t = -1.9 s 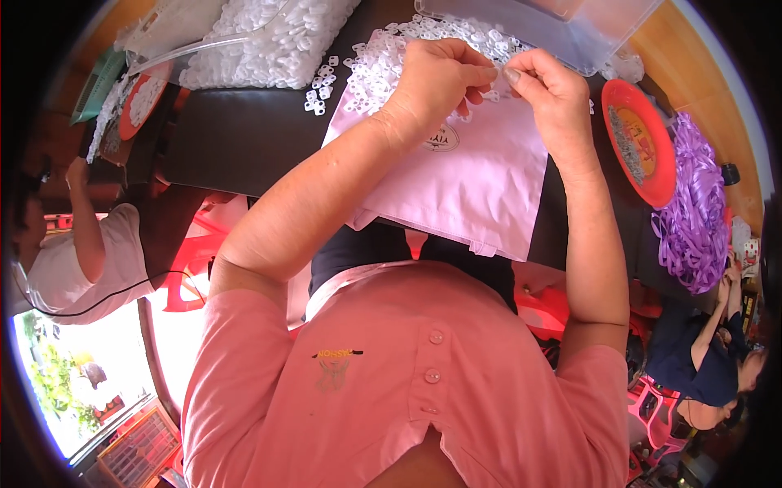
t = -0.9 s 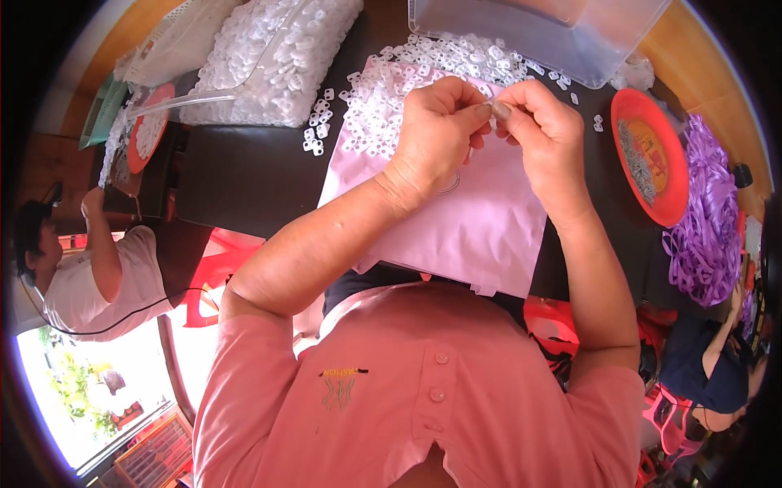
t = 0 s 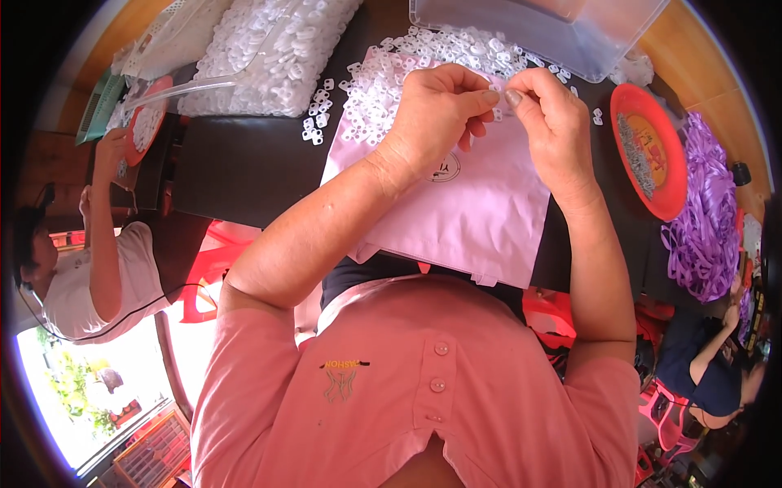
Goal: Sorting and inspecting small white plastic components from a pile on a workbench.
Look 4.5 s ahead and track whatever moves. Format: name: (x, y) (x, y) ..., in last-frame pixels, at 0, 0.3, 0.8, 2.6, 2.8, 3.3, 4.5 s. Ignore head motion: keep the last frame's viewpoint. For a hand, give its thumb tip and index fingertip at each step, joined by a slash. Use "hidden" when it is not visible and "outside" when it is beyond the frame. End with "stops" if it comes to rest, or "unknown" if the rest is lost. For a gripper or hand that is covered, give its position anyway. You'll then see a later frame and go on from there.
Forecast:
left hand: (495, 94)/(490, 99) (492, 99)/(487, 104) (494, 96)/(489, 101) (525, 152)/(521, 147) (525, 154)/(521, 149) (529, 156)/(526, 149) (518, 117)/(516, 123)
right hand: (518, 97)/(517, 88) (510, 101)/(511, 96) (511, 96)/(510, 89) outside outside (479, 288)/(448, 257) (558, 91)/(549, 80)

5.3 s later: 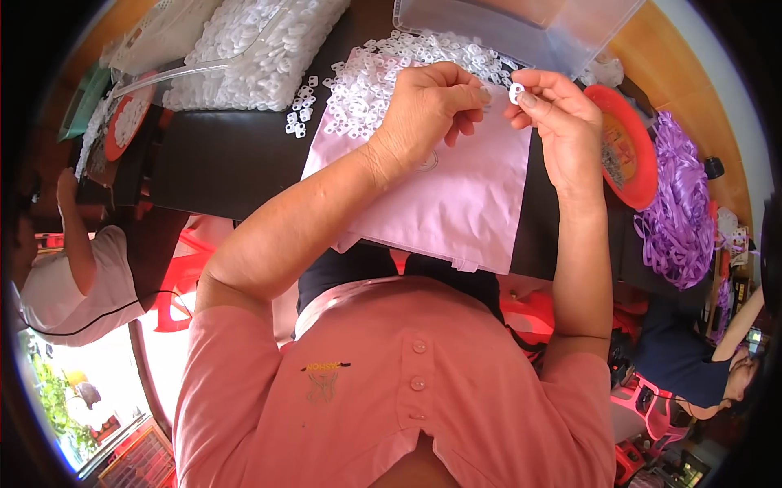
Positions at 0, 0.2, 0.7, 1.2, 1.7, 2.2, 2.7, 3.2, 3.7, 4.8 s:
small white plastic insert: (485, 89) (486, 87) (488, 87) (488, 99) (488, 110) (495, 121) hidden hidden hidden hidden
small white plastic housing: (516, 93) (512, 95) (499, 97) (496, 97) (495, 107) (500, 118) (496, 125) (502, 114) (504, 117) (508, 110)
left hand: (484, 93)/(479, 100) (485, 93)/(480, 100) (490, 100)/(484, 105) (499, 112)/(494, 90) (500, 128)/(502, 96) (510, 151)/(507, 110) (509, 163)/(501, 123) (496, 136)/(497, 99) (501, 142)/(500, 104) (511, 124)/(505, 114)
right hand: (525, 94)/(516, 78) (521, 96)/(512, 79) (508, 100)/(500, 83) (512, 97)/(501, 92) (510, 100)/(499, 111) (510, 109)/(501, 125) (508, 117)/(503, 143) (517, 102)/(504, 118) (518, 109)/(509, 124) (521, 102)/(510, 117)

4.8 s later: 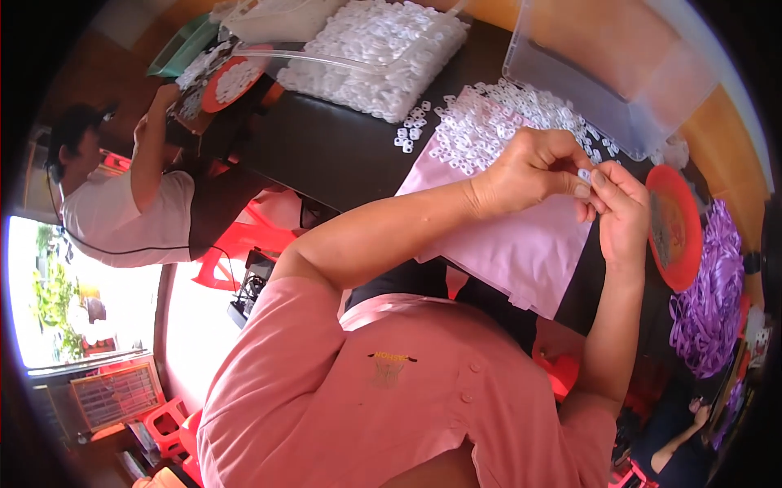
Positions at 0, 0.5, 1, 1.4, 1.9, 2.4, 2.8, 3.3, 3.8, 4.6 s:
small white plastic housing: (585, 176) (559, 58) hidden hidden hidden hidden hidden hidden hidden hidden
left hand: (586, 188)/(583, 179) (553, 59)/(544, 51) (517, 78)/(522, 71) (543, 147)/(548, 145) (559, 159)/(558, 156) (546, 162)/(547, 159) (552, 166)/(553, 163) (551, 168)/(550, 163) (568, 163)/(563, 166) (563, 174)/(557, 178)
right hand: (597, 171)/(586, 182) (582, 172)/(583, 167) (579, 172)/(581, 168) (576, 173)/(577, 168) (578, 173)/(579, 168) (580, 172)/(578, 169) (579, 172)/(579, 168) (584, 174)/(577, 168) (578, 163)/(572, 174) (580, 168)/(575, 176)

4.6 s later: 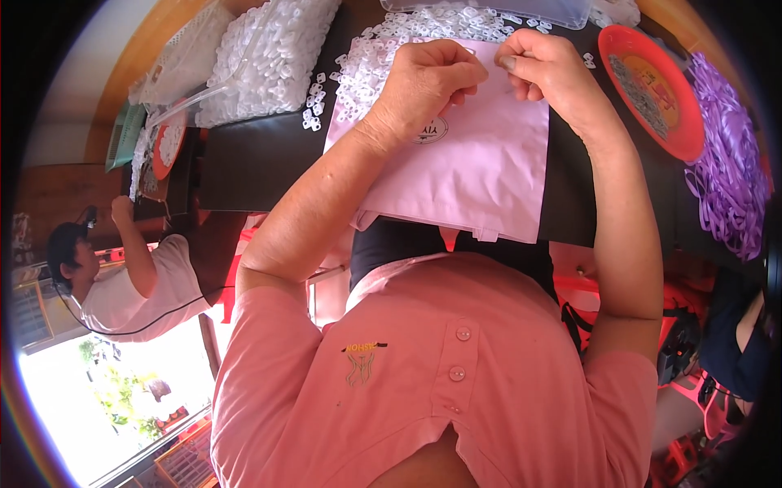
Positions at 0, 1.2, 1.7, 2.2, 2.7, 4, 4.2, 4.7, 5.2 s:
left hand: (481, 73)/(481, 81) (473, 60)/(469, 55) (448, 97)/(458, 89) (462, 62)/(457, 65) (475, 56)/(479, 57) (472, 55)/(475, 50) (472, 56)/(475, 52) (467, 57)/(466, 54) (472, 56)/(473, 53)
right hand: (503, 59)/(503, 70) (490, 55)/(485, 46) (497, 53)/(492, 48) (496, 56)/(493, 51) (487, 53)/(483, 48) unknown

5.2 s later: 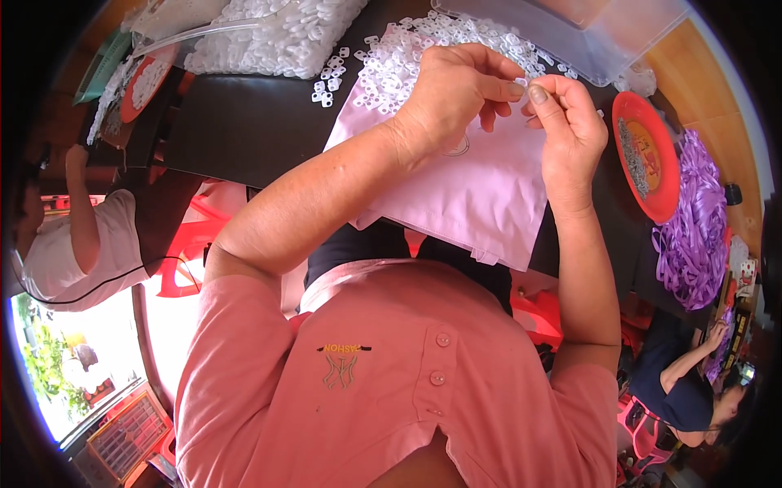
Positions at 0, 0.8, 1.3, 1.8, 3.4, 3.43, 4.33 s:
left hand: (517, 87)/(516, 83) (516, 90)/(509, 94) (516, 83)/(510, 89) (517, 89)/(510, 93) (517, 82)/(513, 88) (518, 83)/(514, 89) (527, 99)/(525, 97)
right hand: (533, 87)/(534, 88) (525, 90)/(523, 92) (536, 85)/(539, 79) (523, 91)/(526, 93) (541, 84)/(543, 80) (547, 83)/(547, 79) (515, 44)/(517, 33)

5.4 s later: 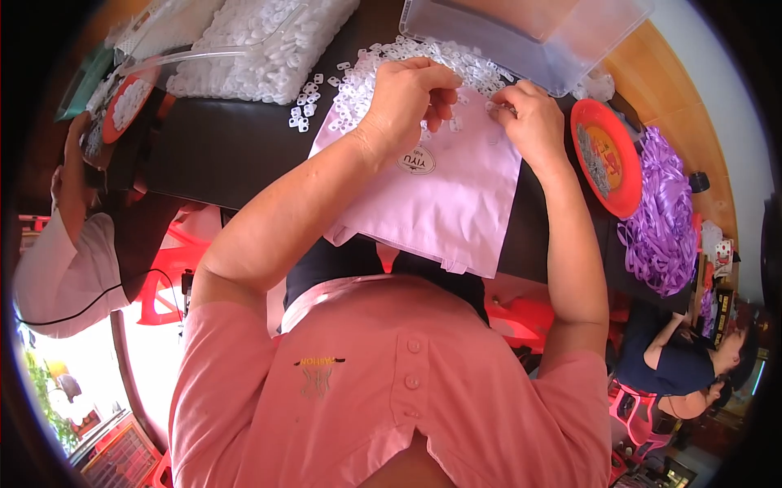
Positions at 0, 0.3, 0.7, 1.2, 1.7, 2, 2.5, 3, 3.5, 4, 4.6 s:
small white plastic insert: hidden hidden hidden (449, 113) (445, 115) (446, 107) (454, 94) (458, 99) (463, 104) (480, 89) (485, 95)
small white plastic housing: (491, 106) (486, 106) (484, 107) (492, 91) (482, 100) (483, 95) (468, 110) hidden hidden hidden hidden
left hand: (455, 74)/(455, 84) (458, 78)/(457, 87) (467, 97)/(460, 98) (468, 98)/(473, 103) (473, 96)/(469, 102) (460, 80)/(468, 92) (438, 46)/(465, 63) (444, 40)/(478, 69) (441, 36)/(481, 68) (478, 97)/(476, 97) (482, 103)/(476, 104)
right hand: (494, 107)/(499, 101) (495, 106)/(498, 101) (492, 107)/(494, 100) (498, 98)/(496, 98) (486, 107)/(484, 104) (486, 104)/(486, 94) (477, 104)/(476, 90) (475, 104)/(473, 94) (478, 107)/(480, 101) (493, 91)/(491, 88) (495, 96)/(496, 92)

